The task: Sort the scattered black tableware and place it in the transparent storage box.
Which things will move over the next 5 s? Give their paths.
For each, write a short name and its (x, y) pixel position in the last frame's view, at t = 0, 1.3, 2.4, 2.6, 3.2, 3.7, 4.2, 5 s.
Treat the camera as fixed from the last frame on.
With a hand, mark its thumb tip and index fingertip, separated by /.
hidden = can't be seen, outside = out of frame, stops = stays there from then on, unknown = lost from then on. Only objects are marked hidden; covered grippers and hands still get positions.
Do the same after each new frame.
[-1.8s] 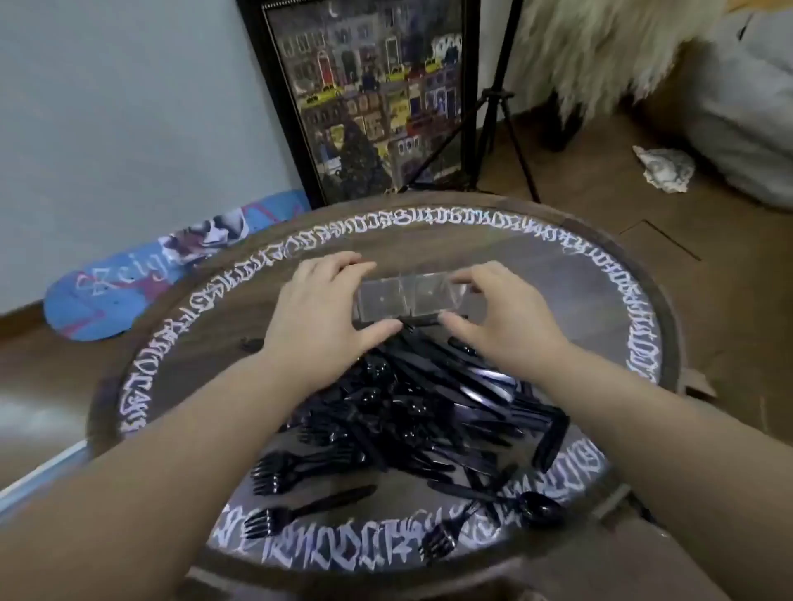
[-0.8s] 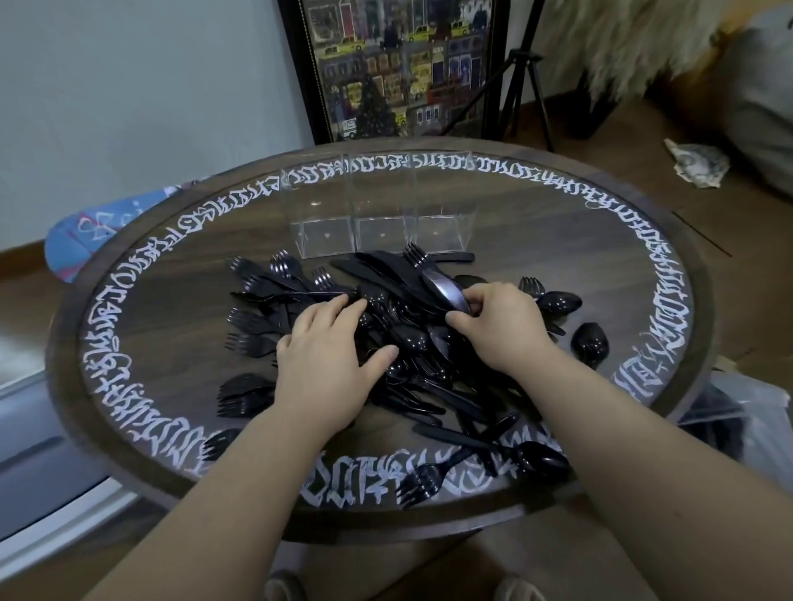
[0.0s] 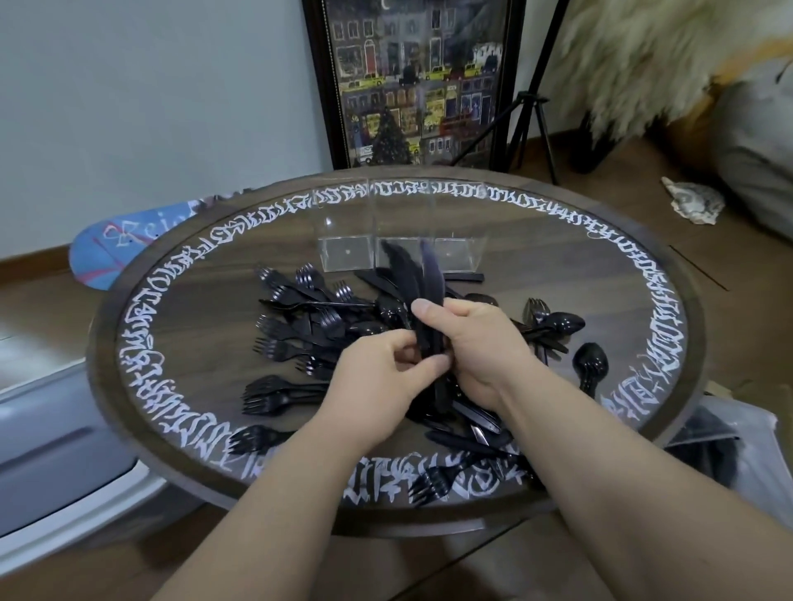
bunch of black plastic knives: (425, 316) (355, 311) (357, 314) (336, 304) (358, 246) (365, 101) (334, 219) (328, 220)
left hand: (446, 356)/(446, 350) (358, 325)/(378, 319) (371, 328)/(385, 332) (352, 313)/(374, 308) (350, 278)/(357, 297) (309, 195)/(298, 168) (313, 204)/(327, 196) (419, 324)/(414, 292)
right hand: (407, 307)/(413, 312) (450, 287)/(450, 309) (417, 284)/(394, 287) (411, 314)/(407, 349) (340, 235)/(348, 233) (361, 67)/(369, 85) (329, 183)/(338, 179) (462, 313)/(457, 316)

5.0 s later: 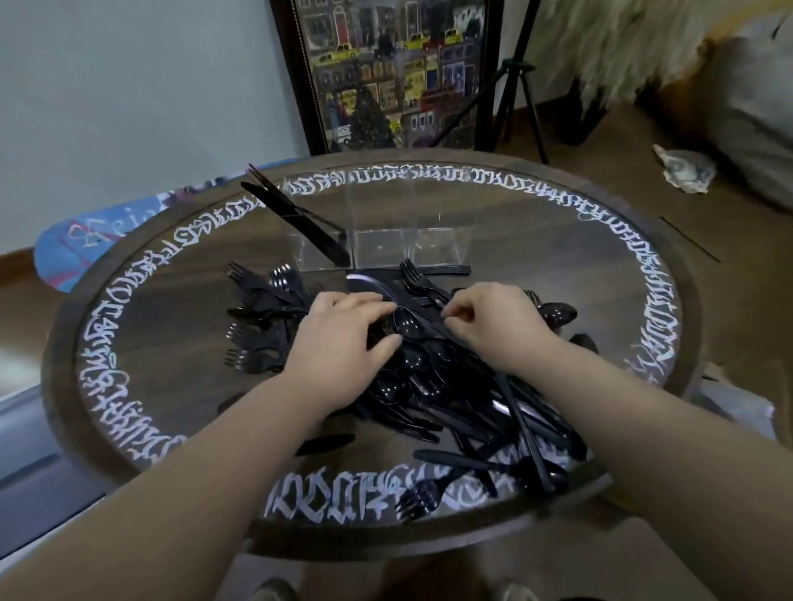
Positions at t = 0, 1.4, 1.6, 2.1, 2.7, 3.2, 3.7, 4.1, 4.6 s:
few black plastic knives: (409, 307) (367, 280) (359, 283) (358, 266) (314, 176) (312, 206) stops
left hand: (402, 329)/(395, 293) (385, 279)/(384, 303) (370, 279)/(379, 295) (369, 295)/(370, 311) (308, 194)/(240, 166) (309, 248)/(282, 240) (355, 287)/(369, 285) (359, 307)/(374, 288) (358, 309)/(359, 294)
right hand: (447, 313)/(442, 315) (380, 312)/(384, 307) (381, 310)/(381, 306) (350, 261)/(347, 261) (304, 158)/(298, 156) (393, 264)/(377, 259) (458, 263)/(439, 257) (442, 297)/(440, 292) (455, 295)/(443, 291)

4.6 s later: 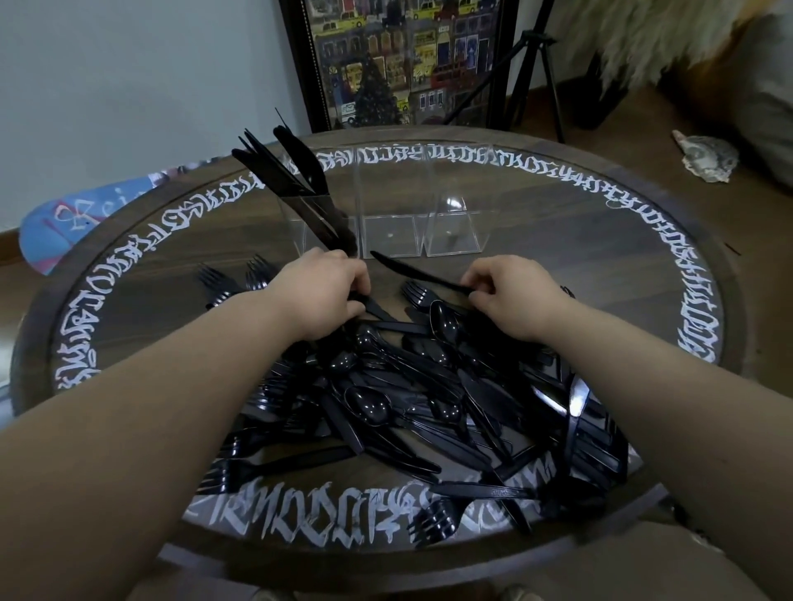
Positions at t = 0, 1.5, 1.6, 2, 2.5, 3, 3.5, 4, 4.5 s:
small bunch of black plastic knives: (440, 281) (319, 227) (292, 179) (211, 57) (259, 93) (296, 34) (300, 175) (296, 183) (300, 193)
left hand: (365, 303)/(367, 287) (285, 202)/(275, 200) (251, 150)/(238, 147) (178, 23)/(184, 36) (246, 38)/(234, 42) (287, 197)/(233, 122) (284, 166)/(283, 135) (280, 163)/(277, 132) (276, 176)/(282, 140)
right hand: (474, 290)/(460, 284) (382, 249)/(354, 235) (362, 218)/(330, 191) (312, 168)/(311, 105) (281, 149)/(288, 135) (297, 100)/(319, 122) (294, 174)/(307, 134) (289, 175)/(275, 165) (282, 184)/(275, 156)

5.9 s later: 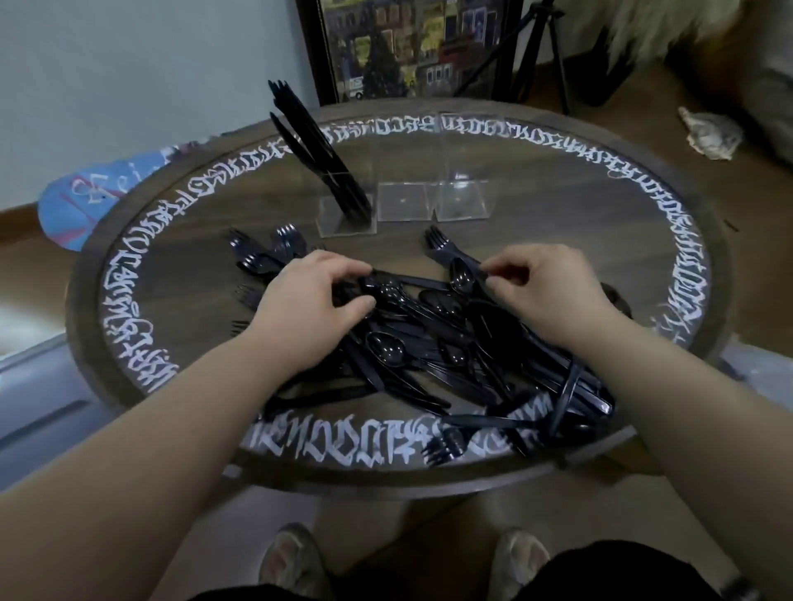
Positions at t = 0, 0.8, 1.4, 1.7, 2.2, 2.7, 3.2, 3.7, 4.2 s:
thick bunch of black plastic knives: hidden (509, 320) (516, 328) (510, 341) (482, 316) (410, 297) (400, 280) (408, 272) (421, 283)
left hand: (374, 299)/(371, 268) (423, 371)/(438, 309) (469, 357)/(455, 317) (488, 370)/(467, 331) (491, 321)/(462, 314) (409, 287)/(430, 298) (404, 266)/(427, 271) (414, 262)/(431, 274) (431, 271)/(454, 278)
right hand: (486, 280)/(476, 269) (517, 335)/(524, 319) (531, 333)/(532, 332) (518, 374)/(532, 354) (505, 322)/(497, 317) (520, 300)/(511, 288) (514, 342)/(524, 328) (528, 336)/(535, 324) (541, 319)/(533, 318)

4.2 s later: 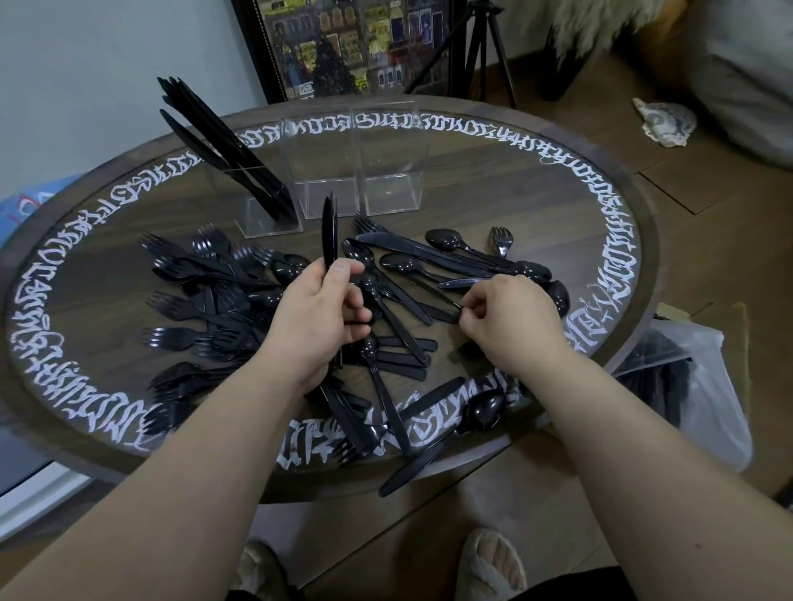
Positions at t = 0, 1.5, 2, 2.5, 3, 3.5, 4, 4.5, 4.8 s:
thick bunch of black plastic knives: (332, 275) (321, 271) (312, 271) (310, 271) (286, 243) (262, 203) (224, 36) (239, 153) (237, 155)
left hand: (343, 262)/(366, 267) (328, 260)/(349, 276) (322, 263)/(343, 270) (317, 256)/(338, 256) (285, 235)/(311, 250) (282, 234)/(260, 213) (193, 126)/(149, 87) (214, 128)/(209, 99) (213, 123)/(218, 107)
right hand: (465, 306)/(461, 305) (457, 293)/(446, 282) (460, 276)/(470, 280) (390, 288)/(388, 298) (317, 288)/(332, 305) (228, 190)/(223, 185) outside/(216, 10) (211, 120)/(226, 117) (228, 132)/(219, 120)

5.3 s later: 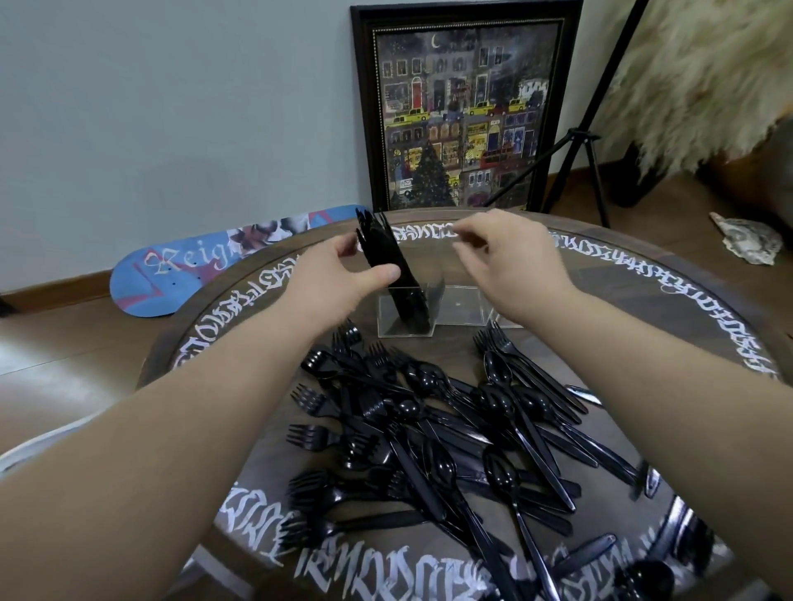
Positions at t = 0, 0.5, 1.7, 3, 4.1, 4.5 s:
left hand: (395, 268)/(363, 234) (416, 293)/(380, 259) (448, 538)/(460, 468) (458, 531)/(428, 433) (423, 508)/(436, 477) (447, 482)/(454, 444)
right hand: (455, 238)/(451, 217) (499, 277)/(491, 276) (547, 507)/(537, 466) (518, 464)/(520, 450) (594, 437)/(578, 423) (580, 462)/(560, 440)

